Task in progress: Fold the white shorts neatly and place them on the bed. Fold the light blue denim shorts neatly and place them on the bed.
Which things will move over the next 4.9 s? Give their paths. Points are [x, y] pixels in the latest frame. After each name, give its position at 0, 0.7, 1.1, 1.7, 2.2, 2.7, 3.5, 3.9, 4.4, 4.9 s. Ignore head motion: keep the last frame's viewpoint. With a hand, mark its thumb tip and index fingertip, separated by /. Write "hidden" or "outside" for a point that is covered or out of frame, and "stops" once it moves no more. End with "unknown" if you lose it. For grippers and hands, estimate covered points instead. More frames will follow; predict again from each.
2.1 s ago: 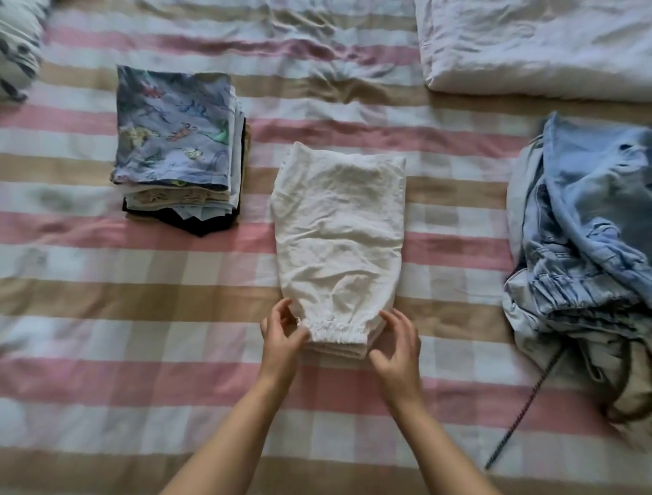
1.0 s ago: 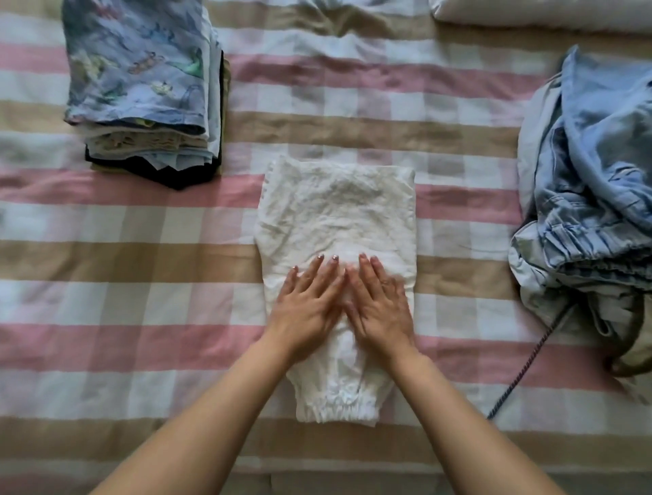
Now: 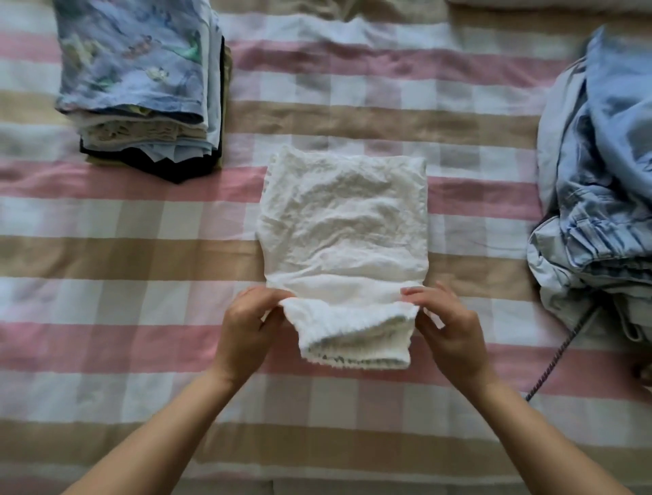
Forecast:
white shorts: [344, 260] [346, 224] [338, 206] [147, 67] [168, 85] [153, 67] stops
light blue denim shorts: [627, 117] [627, 117] [627, 117] [627, 117] [627, 117] [627, 117] [627, 117] outside outside [325, 194]
left hand: [291, 301]/[300, 304] [289, 202]/[255, 193] [268, 170]/[270, 175] [18, 11]/[26, 21] [134, 44]/outside [228, 114]/[234, 102] outside outside unknown
right hand: [405, 303]/[395, 303] [400, 205]/[431, 202] [385, 161]/[388, 180] outside [168, 58]/[178, 35] [300, 133]/[302, 133] outside outside unknown

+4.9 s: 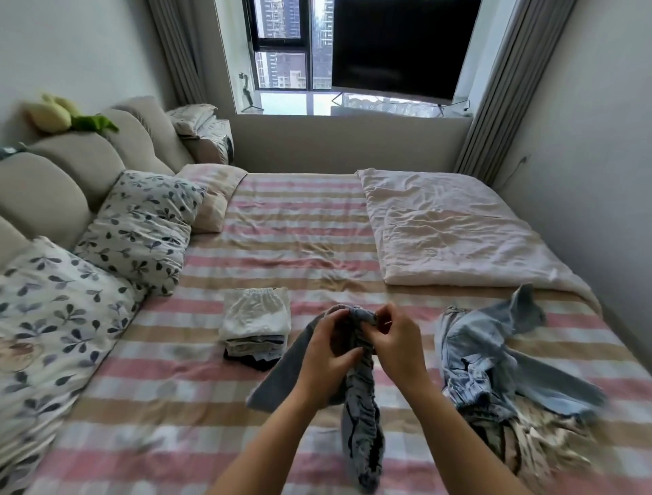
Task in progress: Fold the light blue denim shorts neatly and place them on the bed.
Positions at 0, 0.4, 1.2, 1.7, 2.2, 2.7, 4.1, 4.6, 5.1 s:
light blue denim shorts: [341, 378] [310, 401] [381, 388] [363, 377] [370, 386] [387, 366] [360, 329] [351, 283] [338, 388]
left hand: [362, 348]/[351, 311] [332, 339]/[331, 305] [332, 356]/[326, 335] [305, 326]/[302, 320] [350, 316]/[342, 324] [394, 314]/[393, 313] [355, 283]/[358, 267] [337, 274]/[337, 259] [319, 466]/[324, 452]
right hand: [364, 324]/[374, 327] [321, 329]/[324, 327] [398, 304]/[424, 308] [443, 327]/[440, 316] [395, 324]/[399, 324] [402, 311]/[401, 307] [389, 275]/[391, 269] [371, 270]/[366, 257] [361, 461]/[352, 434]

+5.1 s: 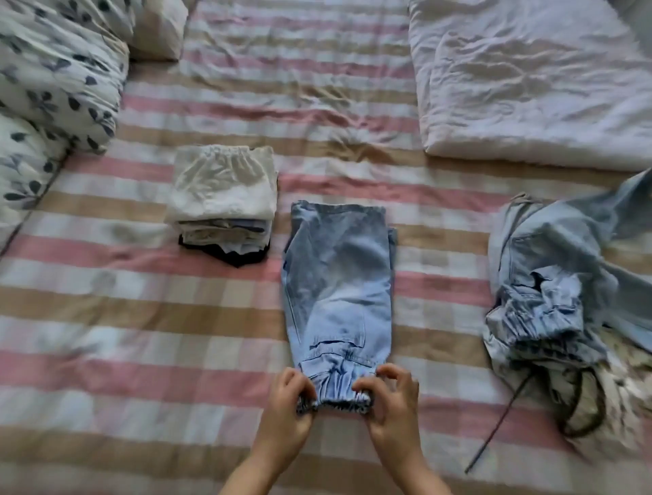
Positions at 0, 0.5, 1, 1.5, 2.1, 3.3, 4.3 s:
light blue denim shorts: [339, 301] [339, 312] [343, 351] [342, 341] [342, 334] stops
left hand: [302, 413]/[309, 403] [314, 382]/[295, 377] [322, 438]/[304, 421] [312, 327]/[292, 309] [284, 258]/[292, 255] [332, 265]/[333, 241] [310, 407]/[320, 391]
right hand: [364, 410]/[355, 381] [370, 391]/[375, 385] [366, 440]/[376, 435] [394, 288]/[401, 286] [408, 261]/[408, 261] [359, 266]/[368, 244] [380, 423]/[373, 404]

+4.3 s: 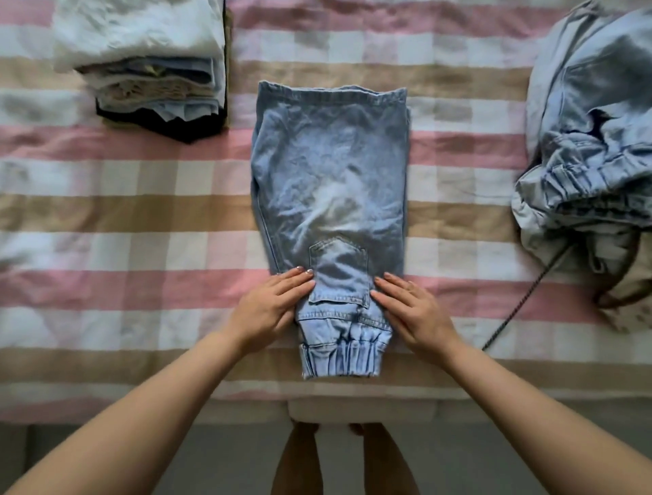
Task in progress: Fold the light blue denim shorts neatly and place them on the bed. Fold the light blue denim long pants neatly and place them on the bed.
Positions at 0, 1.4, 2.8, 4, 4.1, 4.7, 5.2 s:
light blue denim shorts: [334, 219] [333, 178] [342, 115] [374, 35] stops
light blue denim long pants: [601, 117] [601, 117] [601, 117] [601, 117] [601, 117] [612, 113] [619, 91]
left hand: [300, 300]/[311, 283] [303, 189]/[311, 195] [301, 94]/[282, 83] [450, 112]/[466, 105] [523, 136]/[536, 134] outside [639, 48]/outside
right hand: [384, 311]/[375, 292] [372, 145]/[369, 135] [390, 94]/[397, 86] [535, 135]/[528, 120] [600, 169]/[587, 157] outside outside

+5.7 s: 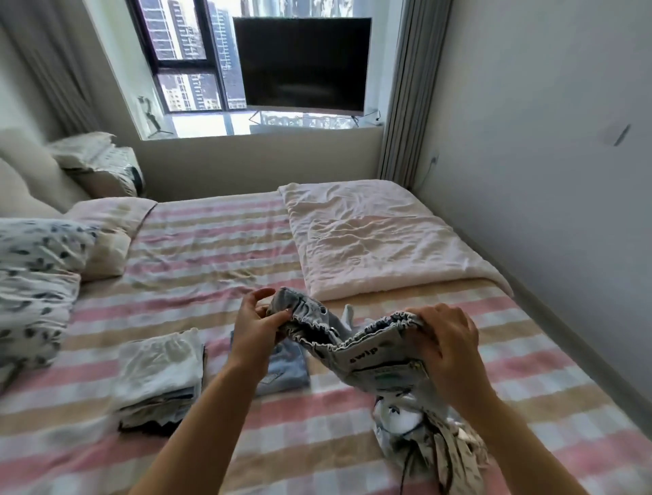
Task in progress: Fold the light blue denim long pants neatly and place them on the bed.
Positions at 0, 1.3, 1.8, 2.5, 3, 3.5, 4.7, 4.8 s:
light blue denim long pants: [362, 352] [288, 411] [228, 393] [206, 430] [116, 401] outside outside outside
left hand: [291, 311]/[279, 290] [217, 374]/[219, 311] [140, 289]/[103, 252] [144, 345]/[141, 308] outside outside [213, 473]/[220, 458] [248, 459]/[255, 446]
right hand: [416, 330]/[405, 318] [232, 390]/[240, 316] [211, 301]/[222, 282] [155, 352]/[153, 315] [201, 445]/[196, 419] [260, 456]/[260, 465] [280, 442]/[281, 433] [300, 443]/[300, 435]

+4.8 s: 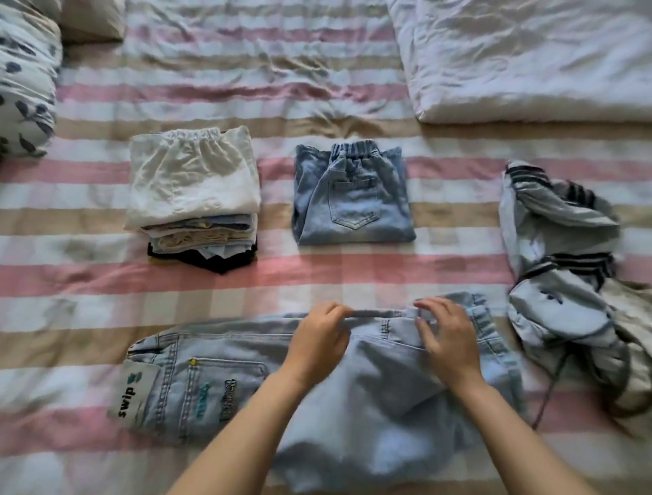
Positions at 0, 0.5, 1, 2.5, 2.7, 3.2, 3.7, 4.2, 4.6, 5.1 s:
light blue denim long pants: [341, 393] [344, 370] [376, 358] [374, 357] [374, 376] [374, 376] [346, 381] [346, 381] [330, 386] [309, 377]
left hand: [341, 326]/[350, 312] [473, 311]/[472, 291] [516, 333]/[514, 323] [522, 333]/[518, 300] [528, 367]/[518, 325] [369, 366]/[373, 345] [272, 312]/[268, 320] [272, 309]/[261, 319] [162, 397]/[116, 392] [149, 390]/[134, 384]
right hand: [418, 319]/[416, 308] [492, 352]/[507, 344] [535, 374]/[538, 379] [529, 421]/[550, 404] [511, 424]/[532, 403] [401, 383]/[394, 361] [363, 314]/[368, 311] [370, 308]/[379, 306] [231, 324]/[227, 317] [177, 350]/[175, 320]

